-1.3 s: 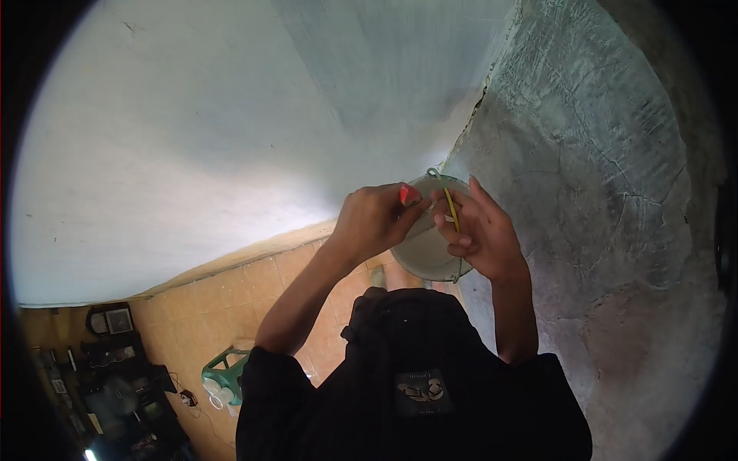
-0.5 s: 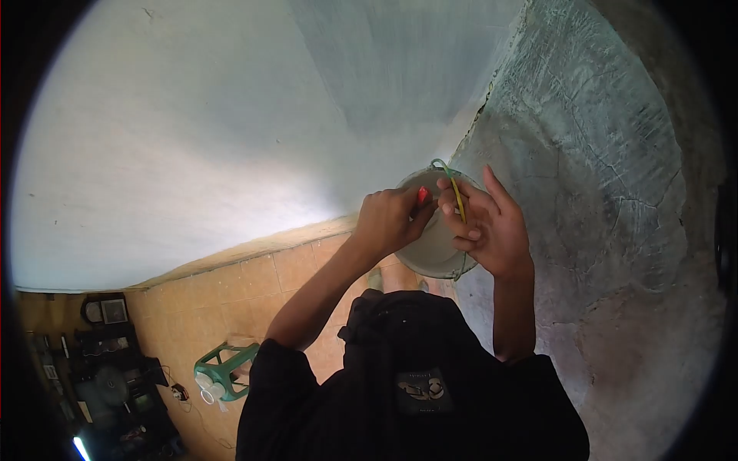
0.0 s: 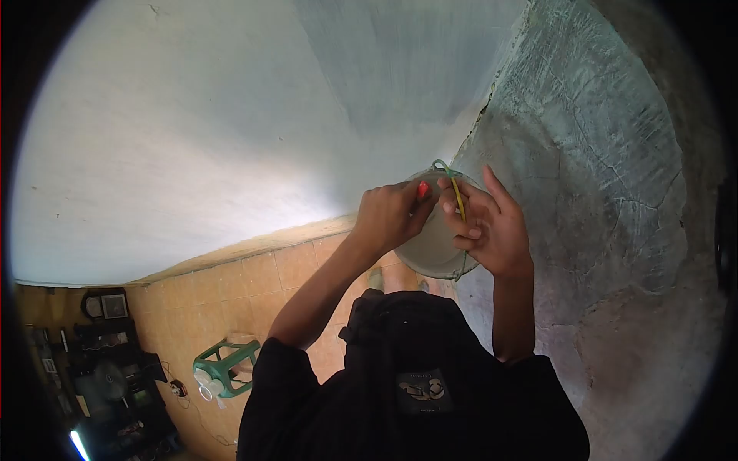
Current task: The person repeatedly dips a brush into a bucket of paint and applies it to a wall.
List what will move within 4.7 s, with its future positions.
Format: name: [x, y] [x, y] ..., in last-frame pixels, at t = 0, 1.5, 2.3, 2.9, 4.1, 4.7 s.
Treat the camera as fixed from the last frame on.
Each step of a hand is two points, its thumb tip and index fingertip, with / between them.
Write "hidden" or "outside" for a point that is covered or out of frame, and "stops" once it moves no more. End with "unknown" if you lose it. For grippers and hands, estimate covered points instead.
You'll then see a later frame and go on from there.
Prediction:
paintbrush with red-tipped handle: [428, 196] hidden outside hidden hidden hidden
small paint bucket with wire handle: [438, 225] [443, 217] [450, 223] [442, 230] [456, 245] [463, 249]
right hand: [489, 168]/[442, 185] [466, 173]/[452, 167] [467, 183]/[458, 179] [458, 193]/[448, 189] [463, 211]/[455, 207] [470, 215]/[463, 211]

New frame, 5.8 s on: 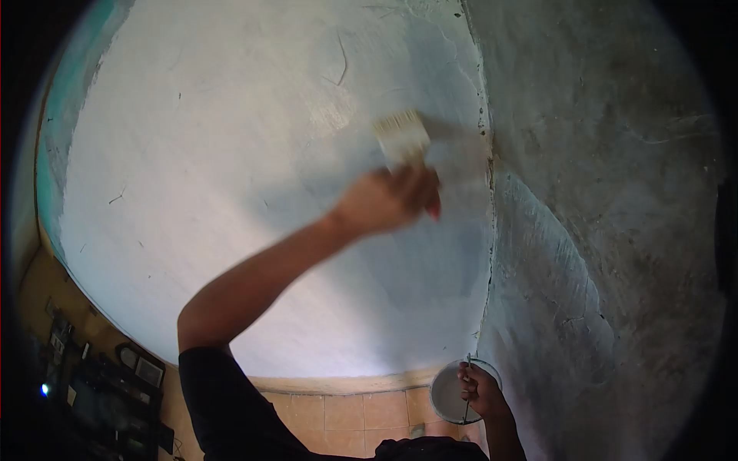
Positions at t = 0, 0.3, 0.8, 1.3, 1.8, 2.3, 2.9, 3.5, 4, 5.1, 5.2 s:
paintbrush with red-tipped handle: [409, 154] [449, 217] [464, 265] [472, 295] [475, 146] [470, 287] [456, 367] [391, 358] [375, 369] [399, 358] [401, 357]
small paint bucket with wire handle: [464, 392] [466, 394] [470, 406] [475, 411] [477, 413] [480, 422] [478, 419] [443, 394] [395, 385] [386, 365] [389, 365]
left hand: [431, 192]/[422, 182] [456, 230]/[454, 222] [404, 3]/outside [475, 321]/[476, 315] [470, 144]/[469, 141] [484, 319]/[479, 310] [455, 365]/[452, 363] [382, 349]/[384, 354] [371, 355]/[370, 362] [399, 361]/[390, 362] [402, 361]/[393, 361]
right hand: [468, 370]/[463, 367] [471, 372]/[466, 368] [476, 384]/[470, 382] [481, 392]/[476, 389] [482, 396]/[475, 393] [486, 406]/[478, 405] [483, 404]/[475, 402] [456, 374]/[445, 372] [415, 365]/[401, 365] [419, 332]/[390, 338] [422, 332]/[393, 338]

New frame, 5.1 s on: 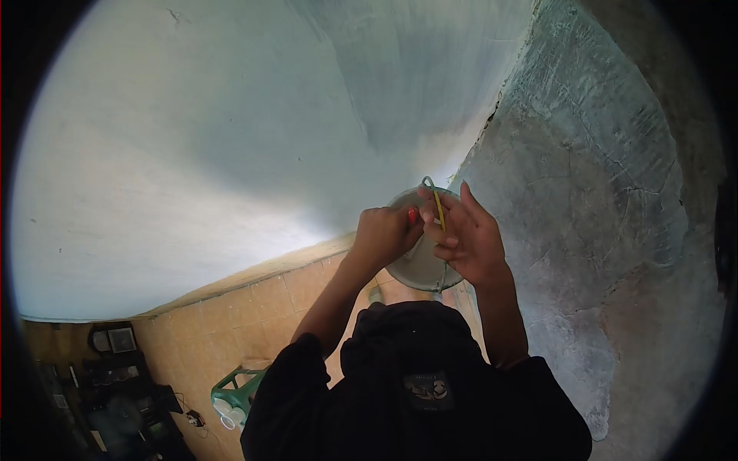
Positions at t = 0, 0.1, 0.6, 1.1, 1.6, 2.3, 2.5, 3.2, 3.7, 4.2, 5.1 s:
paintbrush with red-tipped handle: [415, 219] [418, 218] [411, 220] [429, 251] [446, 180] [467, 159] [460, 193] [511, 118] [451, 191] [477, 141] [499, 132]
small paint bucket with wire handle: [428, 240] [432, 239] [455, 233] [490, 246] [494, 251] [507, 270] [508, 270] [511, 275] [506, 279] stops
left hand: [416, 224]/[403, 227] [421, 223]/[408, 225] [400, 205]/[401, 212] [408, 282]/[405, 281] [454, 209]/[452, 207] [473, 176]/[469, 176] [467, 213]/[466, 214] [529, 148]/[523, 149] [457, 208]/[457, 208] [494, 168]/[489, 168] [508, 144]/[507, 149]
right hand: [469, 182]/[423, 196] [473, 183]/[428, 195] [497, 185]/[462, 191] [506, 208]/[475, 215] [508, 230]/[488, 238] [519, 251]/[504, 259] [520, 256]/[506, 263] [524, 258]/[509, 263] [519, 264]/[504, 269] stops

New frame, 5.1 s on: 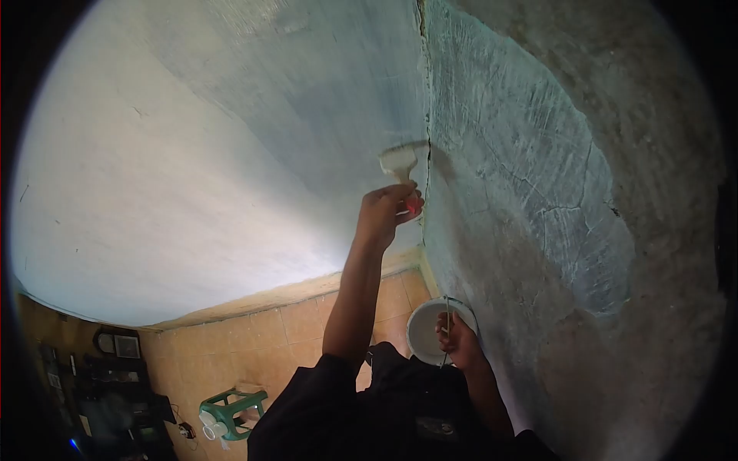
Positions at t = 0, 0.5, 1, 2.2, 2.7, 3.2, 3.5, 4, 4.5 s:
paintbrush with red-tipped handle: [402, 174] [393, 194] [383, 217] [410, 163] [411, 243] [399, 212] [366, 263] [372, 285] [372, 277]
small paint bucket with wire handle: [441, 333] [439, 328] [438, 331] [435, 329] [441, 329] [437, 325] [428, 316] [390, 300] [371, 293]
left hand: [410, 186]/[416, 191] [405, 218]/[405, 214] [388, 229]/[393, 232] [423, 191]/[426, 188] [419, 255]/[420, 261] [398, 240]/[399, 236] [354, 266]/[352, 259] [372, 270]/[365, 275] [375, 277]/[363, 282]
right hand: [456, 313]/[441, 318] [454, 310]/[438, 315] [453, 311]/[438, 317] [448, 312]/[435, 316] [453, 315]/[440, 320] [452, 308]/[437, 314] [443, 298]/[426, 304] [428, 264]/[396, 273] [410, 252]/[375, 261]

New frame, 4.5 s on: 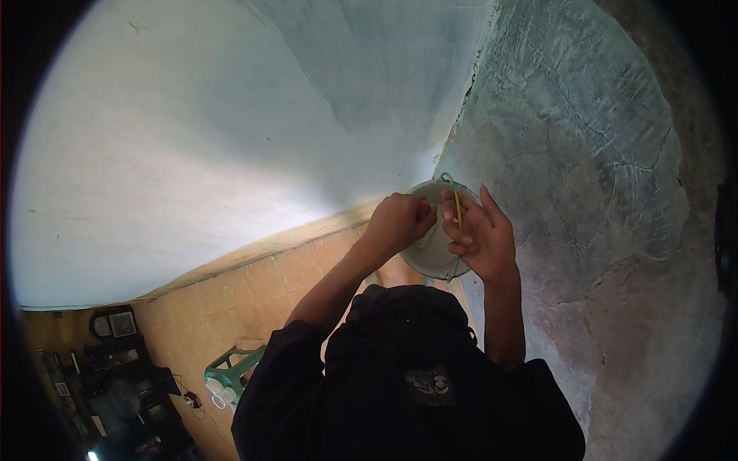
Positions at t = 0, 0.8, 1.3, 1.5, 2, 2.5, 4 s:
paintbrush with red-tipped handle: [427, 213] [411, 210] [410, 218] [402, 203] [398, 156] [403, 190] [411, 155]
small paint bucket with wire handle: [442, 230] [454, 223] [459, 223] [455, 229] [458, 251] [466, 252] [464, 261]
left hand: [432, 213]/[416, 220] [388, 200]/[390, 210] [396, 244]/[399, 240] [403, 228]/[404, 224] [405, 172]/[406, 172] [410, 199]/[411, 203] [420, 168]/[422, 174]
right hand: [484, 187]/[445, 195] [502, 184]/[467, 190] [497, 190]/[467, 197] [492, 203]/[463, 210] [482, 228]/[459, 238] [488, 234]/[468, 243] [487, 243]/[468, 251]

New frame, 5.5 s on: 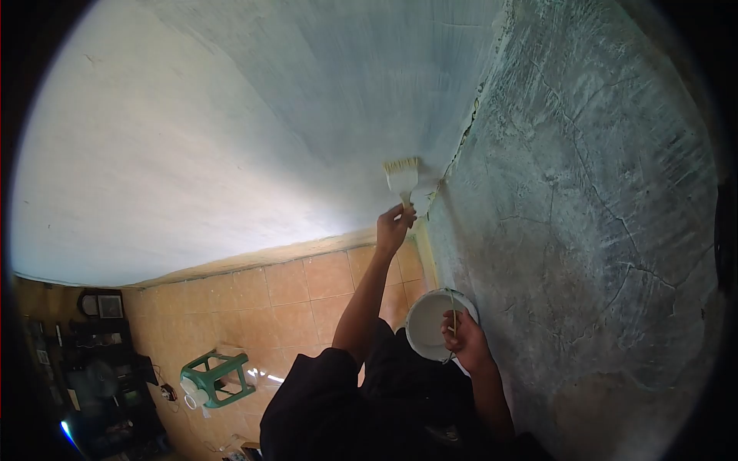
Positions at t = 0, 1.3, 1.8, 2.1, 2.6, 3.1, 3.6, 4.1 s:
paintbrush with red-tipped handle: [405, 189] [390, 218] [366, 198] [363, 186] [363, 253] [312, 273] [354, 271] [365, 257]
small paint bucket with wire handle: [441, 326] [443, 329] [441, 328] [436, 327] [431, 322] [382, 308] [358, 304] [368, 291]
left hand: [409, 206]/[412, 206] [393, 234]/[394, 239] [369, 217]/[377, 222] [372, 213]/[375, 208] [357, 268]/[358, 273] [300, 257]/[301, 264] [357, 273]/[349, 273] [366, 265]/[357, 267]
right hand: [467, 310]/[447, 316] [465, 313]/[446, 319] [463, 311]/[444, 319] [459, 308]/[440, 317] [455, 301]/[432, 310] [423, 277]/[391, 285] [402, 249]/[354, 268] [418, 224]/[362, 246]

